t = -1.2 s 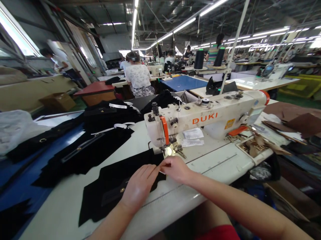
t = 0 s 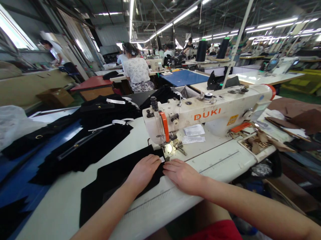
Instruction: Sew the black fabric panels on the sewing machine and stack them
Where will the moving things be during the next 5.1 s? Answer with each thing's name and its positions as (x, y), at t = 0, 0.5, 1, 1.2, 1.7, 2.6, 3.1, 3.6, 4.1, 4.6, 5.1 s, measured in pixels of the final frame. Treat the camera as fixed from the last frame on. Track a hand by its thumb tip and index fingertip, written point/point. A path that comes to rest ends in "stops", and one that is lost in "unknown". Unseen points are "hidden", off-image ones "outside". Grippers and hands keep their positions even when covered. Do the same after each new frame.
black fabric panel: (119, 185) (121, 184) (121, 184) (121, 184) (123, 181) (125, 179) (125, 177) (125, 177) (118, 181) (99, 205) (85, 149)
white label strip: (161, 160) (162, 159) (162, 159) (162, 159) (154, 158) hidden hidden hidden (155, 154) (136, 174) (116, 125)
left hand: (156, 164)/(161, 164) (157, 163)/(162, 163) (157, 163)/(163, 162) (156, 164)/(163, 162) (160, 167)/(164, 158) (162, 163)/(165, 155) (162, 162)/(166, 154) (162, 161)/(165, 153) (158, 164)/(161, 155) (103, 212)/(119, 190) (90, 155)/(88, 145)
right hand: (168, 177)/(163, 175) (168, 178)/(163, 175) (168, 161)/(165, 161) (167, 161)/(166, 161) (168, 160)/(167, 160) (168, 155)/(169, 157) (168, 155)/(168, 156) (168, 156)/(168, 157) (170, 157)/(169, 159) (170, 160)/(167, 162) (171, 161)/(167, 163)

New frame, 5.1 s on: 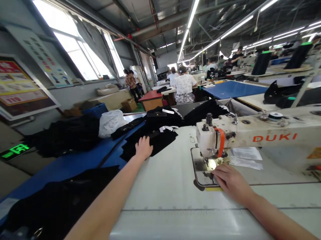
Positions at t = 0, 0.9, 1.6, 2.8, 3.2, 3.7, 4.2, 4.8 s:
black fabric panel: hidden (56, 217) (156, 200) (172, 177) (172, 176) (172, 176) (172, 176) (174, 181)
white label strip: hidden hidden hidden hidden hidden (245, 156) (247, 155) (233, 167)
left hand: (156, 148)/(155, 140) (39, 233)/(44, 230) (182, 180)/(184, 187) (200, 186)/(201, 169) stops
right hand: (217, 175)/(211, 176) (216, 179)/(212, 177) (212, 180)/(206, 180) (252, 163)/(247, 161) (251, 160)/(249, 163) (263, 165)/(257, 165) (265, 159)/(262, 161) (248, 171)/(243, 174)

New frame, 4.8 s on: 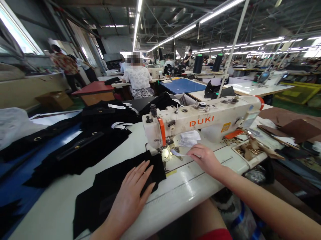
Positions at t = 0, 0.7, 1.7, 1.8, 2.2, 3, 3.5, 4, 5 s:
black fabric panel: (119, 190) (119, 192) (117, 191) (117, 191) (118, 190) (120, 185) (123, 183) (123, 183) (123, 180)
white label strip: (179, 154) (153, 166) (148, 167) (149, 167) (149, 167) (149, 161) (151, 161) stops
left hand: (153, 184)/(154, 166) (150, 169)/(155, 168) (154, 170)/(160, 169) (154, 170)/(159, 169) (155, 170)/(160, 170) (158, 168)/(161, 158) (160, 166)/(163, 157) (159, 168)/(162, 160) (159, 165)/(161, 157)
right hand: (189, 154)/(186, 158) (160, 181)/(157, 175) (161, 192)/(156, 181) (161, 192)/(156, 181) (164, 174)/(161, 172) (163, 164)/(163, 163) (165, 161)/(166, 162) stops

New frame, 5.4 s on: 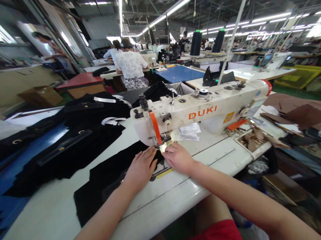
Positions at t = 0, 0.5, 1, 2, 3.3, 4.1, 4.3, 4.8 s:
black fabric panel: (117, 180) (100, 214) (29, 155) (59, 158) stops
black fabric panel: hidden hidden hidden hidden (79, 214) (96, 213) (96, 208) (104, 202)
white label strip: (148, 153) (140, 175) (62, 114) (108, 120) stops
left hand: (155, 162)/(157, 153) (121, 222)/(131, 193) (56, 141)/(48, 130) unknown
right hand: (165, 157)/(165, 159) (166, 161)/(165, 164) (166, 161)/(163, 165) (166, 166)/(163, 166) (134, 172)/(132, 178) (152, 173)/(155, 172) (174, 157)/(170, 154) (195, 139)/(194, 142)

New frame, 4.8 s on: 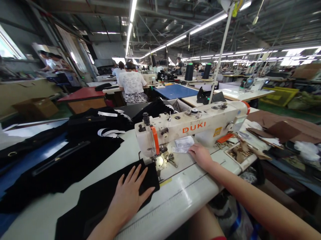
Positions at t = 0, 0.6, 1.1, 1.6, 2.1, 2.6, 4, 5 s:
white label strip: (182, 149) (183, 147) (160, 183) (151, 185) (143, 174) (150, 176) (147, 177) (145, 173)
white label strip: hidden hidden hidden (156, 181) (186, 145) (187, 149) stops
left hand: (151, 187)/(147, 168) (147, 187)/(146, 171) (155, 185)/(158, 185) (150, 186)/(149, 192) (138, 178)/(141, 177) (140, 182)/(149, 178) (150, 180)/(156, 179) (155, 182)/(157, 171)
right hand: (190, 151)/(189, 154) (191, 148)/(188, 151) (162, 180)/(162, 184) (156, 179)/(157, 183) (194, 144)/(193, 146) (188, 164)/(177, 161) (161, 183)/(157, 183) (159, 170)/(158, 171)

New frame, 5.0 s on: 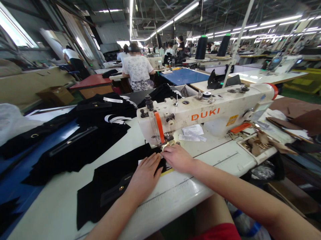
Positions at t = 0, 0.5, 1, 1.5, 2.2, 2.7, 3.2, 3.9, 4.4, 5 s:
black fabric panel: (119, 183) (120, 180) (121, 178) (121, 177) (114, 182) (82, 216) (76, 189) (69, 154) stops
white label strip: (150, 159) (150, 157) (151, 155) (151, 155) (146, 157) (126, 182) (109, 161) (83, 130) stops
left hand: (160, 168)/(162, 158) (161, 166)/(162, 156) (161, 163)/(162, 153) (161, 163)/(161, 154) (156, 165)/(157, 155) (96, 218)/(108, 195) unknown
right hand: (164, 157)/(163, 158) (165, 155)/(164, 156) (165, 156)/(165, 157) (166, 157)/(165, 158) (167, 157)/(166, 159) (167, 159)/(165, 162) stops

